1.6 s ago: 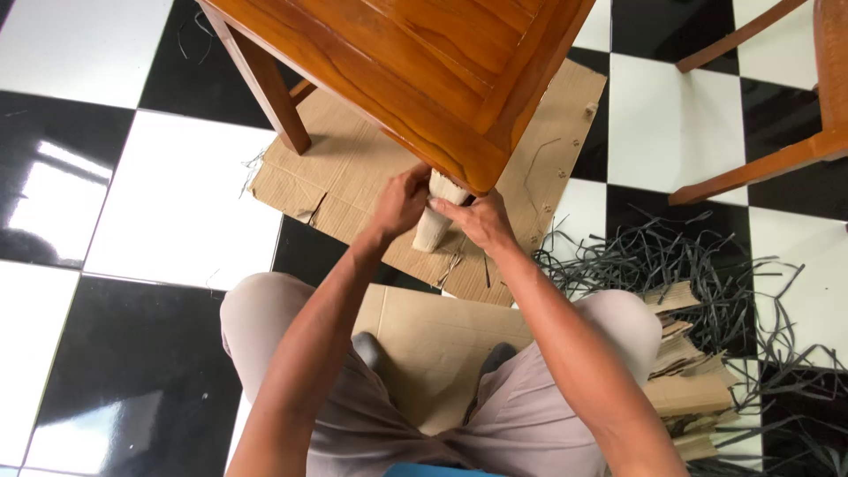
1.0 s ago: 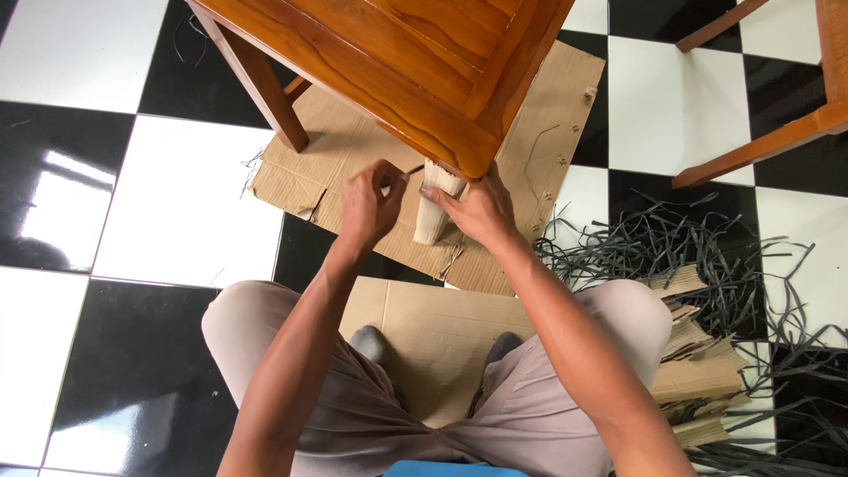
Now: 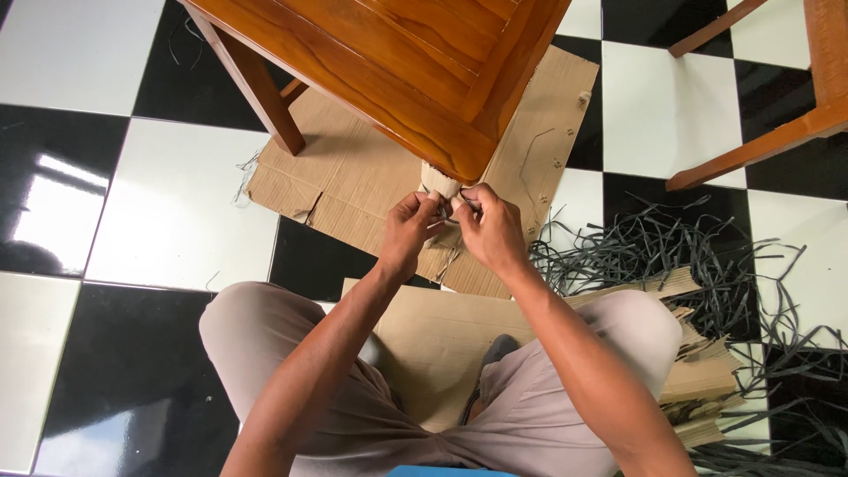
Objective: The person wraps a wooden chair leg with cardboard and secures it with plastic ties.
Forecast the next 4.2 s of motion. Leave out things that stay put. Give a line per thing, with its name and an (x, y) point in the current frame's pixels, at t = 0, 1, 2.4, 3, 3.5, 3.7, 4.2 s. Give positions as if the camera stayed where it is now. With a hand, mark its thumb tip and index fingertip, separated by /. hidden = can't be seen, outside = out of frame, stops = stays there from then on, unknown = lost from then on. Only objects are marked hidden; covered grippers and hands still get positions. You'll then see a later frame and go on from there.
left hand: (435, 194)/(436, 206) (437, 198)/(442, 213) (431, 229)/(431, 228) (423, 227)/(423, 233) (423, 256)/(420, 259) (421, 245)/(422, 250) (435, 220)/(419, 173)
right hand: (459, 203)/(461, 199) (450, 211)/(450, 209) (453, 218)/(448, 214) (446, 217)/(438, 210) (452, 225)/(446, 214) (452, 221)/(440, 214) (448, 217)/(447, 217)

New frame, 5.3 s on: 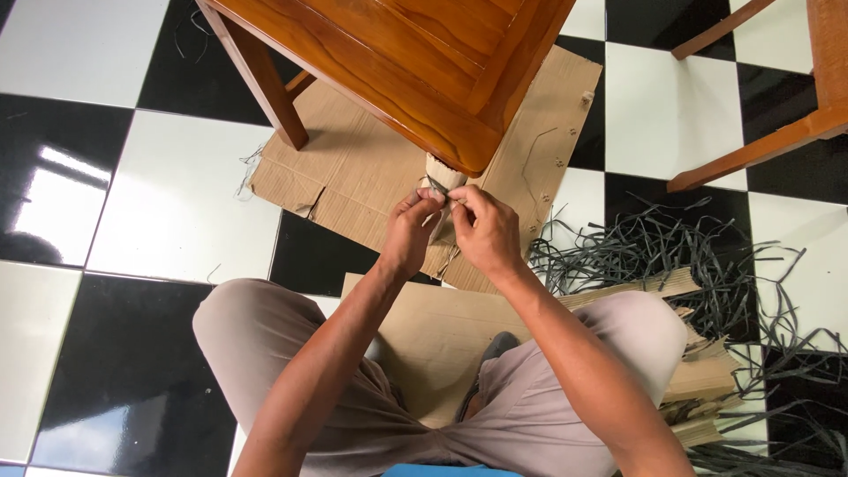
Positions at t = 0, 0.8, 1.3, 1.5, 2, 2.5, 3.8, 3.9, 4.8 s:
left hand: (440, 202)/(440, 196) (436, 218)/(424, 222) (426, 194)/(415, 205) (420, 191)/(417, 195) (445, 225)/(448, 223) (437, 211)/(450, 195) (442, 200)/(449, 195) (441, 200)/(448, 197) (442, 206)/(443, 200)
right hand: (454, 204)/(451, 198) (463, 203)/(458, 199) (480, 191)/(481, 188) (478, 201)/(469, 193) (462, 210)/(451, 199) (455, 206)/(450, 200) stops

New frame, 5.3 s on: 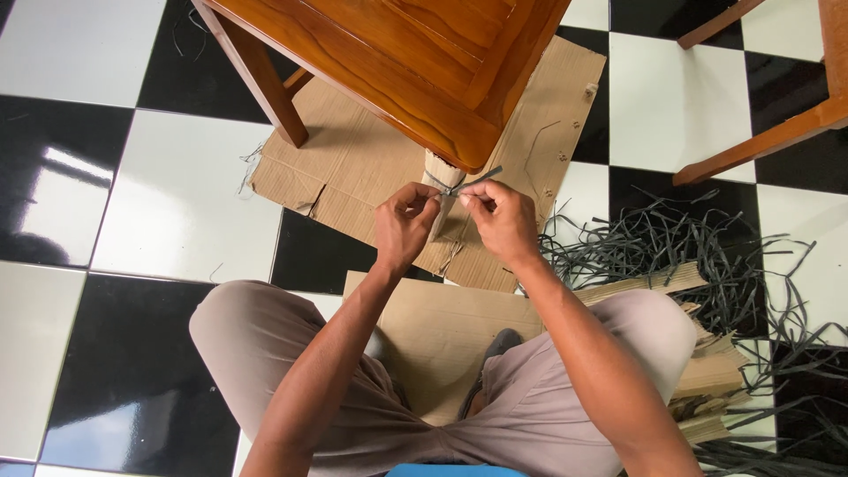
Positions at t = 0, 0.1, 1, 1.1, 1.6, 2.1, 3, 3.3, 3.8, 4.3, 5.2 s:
black plastic tie: (449, 191) (448, 190) (446, 191) (446, 189) (448, 188) (446, 186) (463, 180) stops
black plastic tie: hidden hidden hidden hidden hidden hidden (512, 265) (506, 259) (484, 247) (542, 226) (483, 234)
left hand: (434, 201)/(436, 196) (433, 201)/(435, 196) (428, 189)/(434, 194) (433, 191)/(435, 194) (433, 184)/(433, 192) (424, 181)/(427, 189) (462, 260)/(462, 257) (459, 265)/(459, 259) (488, 260)/(481, 245) (469, 280)/(475, 265) (473, 251)/(485, 237)
right hand: (465, 201)/(463, 193) (473, 194)/(470, 189) (467, 200)/(463, 193) (467, 198)/(463, 194) (474, 200)/(475, 181) (483, 212)/(482, 200) (524, 266)/(518, 266) (506, 274)/(498, 263) (491, 228)/(481, 219) (590, 187)/(590, 172) (483, 221)/(498, 196)

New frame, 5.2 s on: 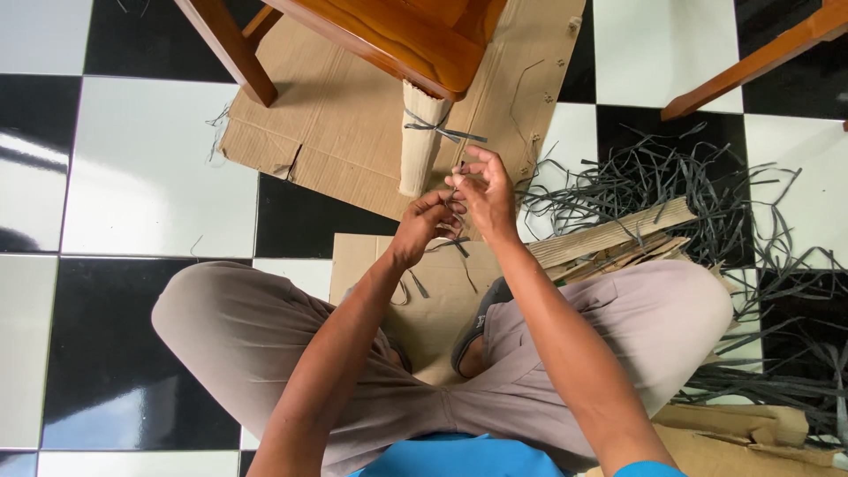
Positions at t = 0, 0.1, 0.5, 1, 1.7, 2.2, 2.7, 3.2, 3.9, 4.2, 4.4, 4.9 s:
black plastic tie: (458, 192) (457, 191) (428, 192) (468, 117) (400, 115) (446, 175) (405, 185) (412, 184) (413, 177) stops
black plastic tie: (450, 244) (448, 243) (421, 254) stops
left hand: (449, 211)/(461, 195) (446, 202)/(460, 194) (421, 180)/(424, 180) (395, 128)/(394, 114) (400, 125)/(396, 104) (394, 162)/(395, 165) (402, 168)/(402, 171) (413, 174)/(409, 180) (418, 179)/(415, 183) (409, 178)/(409, 182) (408, 181)/(408, 183) (412, 181)/(409, 192)
right hand: (456, 177)/(471, 149) (457, 176)/(471, 149) (434, 192)/(435, 191) (479, 123)/(482, 127) (440, 124)/(441, 123) (448, 150)/(447, 149) (435, 168)/(433, 169) (428, 177)/(429, 176) (418, 188)/(417, 176) (411, 192)/(421, 172) (415, 195)/(422, 177) (424, 185)/(411, 177)

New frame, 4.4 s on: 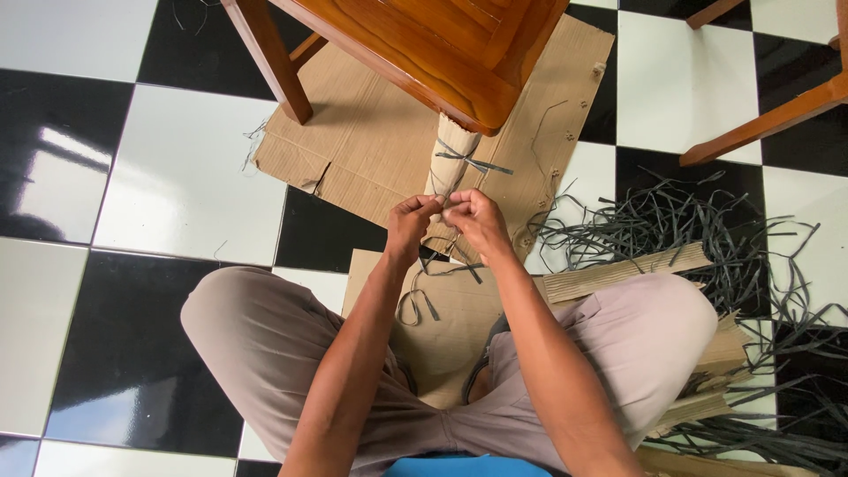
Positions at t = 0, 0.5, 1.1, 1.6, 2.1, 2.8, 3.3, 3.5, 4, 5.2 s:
left hand: (440, 201)/(439, 203) (443, 201)/(438, 210) (435, 191)/(440, 195) (441, 209)/(445, 190) (447, 208)/(441, 207) (429, 190)/(423, 195) (442, 212)/(443, 208) (442, 208)/(441, 207) (441, 197)/(440, 198) (442, 196)/(444, 200)
right hand: (444, 214)/(452, 198) (455, 205)/(444, 196) (449, 201)/(452, 197) (451, 200)/(448, 195) (460, 204)/(456, 193) (472, 188)/(472, 187) (449, 200)/(447, 192) stops

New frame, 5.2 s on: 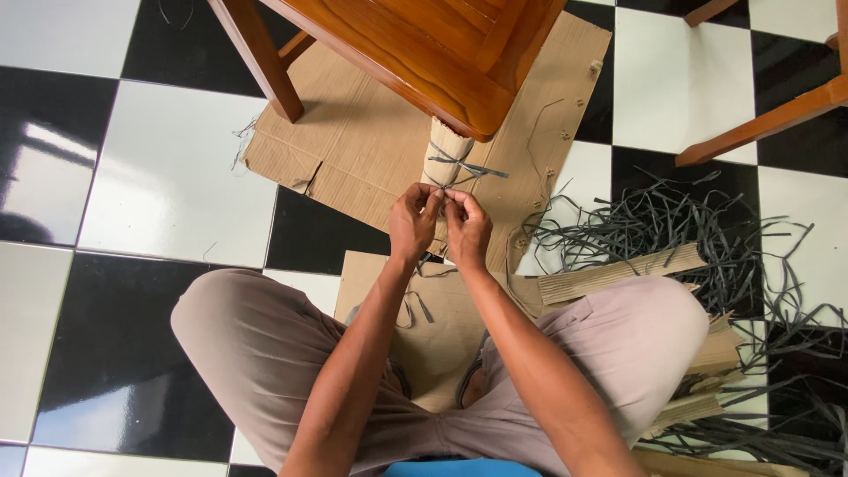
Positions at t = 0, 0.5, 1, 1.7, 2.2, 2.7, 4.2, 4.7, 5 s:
black plastic tie: (439, 273) (439, 273) (439, 273) (439, 273) (439, 273) (439, 273) (439, 273) (444, 247) (446, 242)
left hand: (439, 195)/(441, 198) (438, 198)/(437, 194) (437, 194)/(438, 196) (422, 187)/(427, 189) (438, 185)/(430, 186) (436, 200)/(435, 205) (454, 198)/(452, 198) (425, 233)/(423, 231) (437, 242)/(445, 230)
right hand: (448, 203)/(444, 194) (444, 202)/(438, 194) (446, 205)/(441, 198) (461, 192)/(472, 191) (453, 202)/(465, 193) (461, 193)/(473, 183) (465, 216)/(464, 211) (465, 270)/(459, 257) (450, 244)/(445, 242)

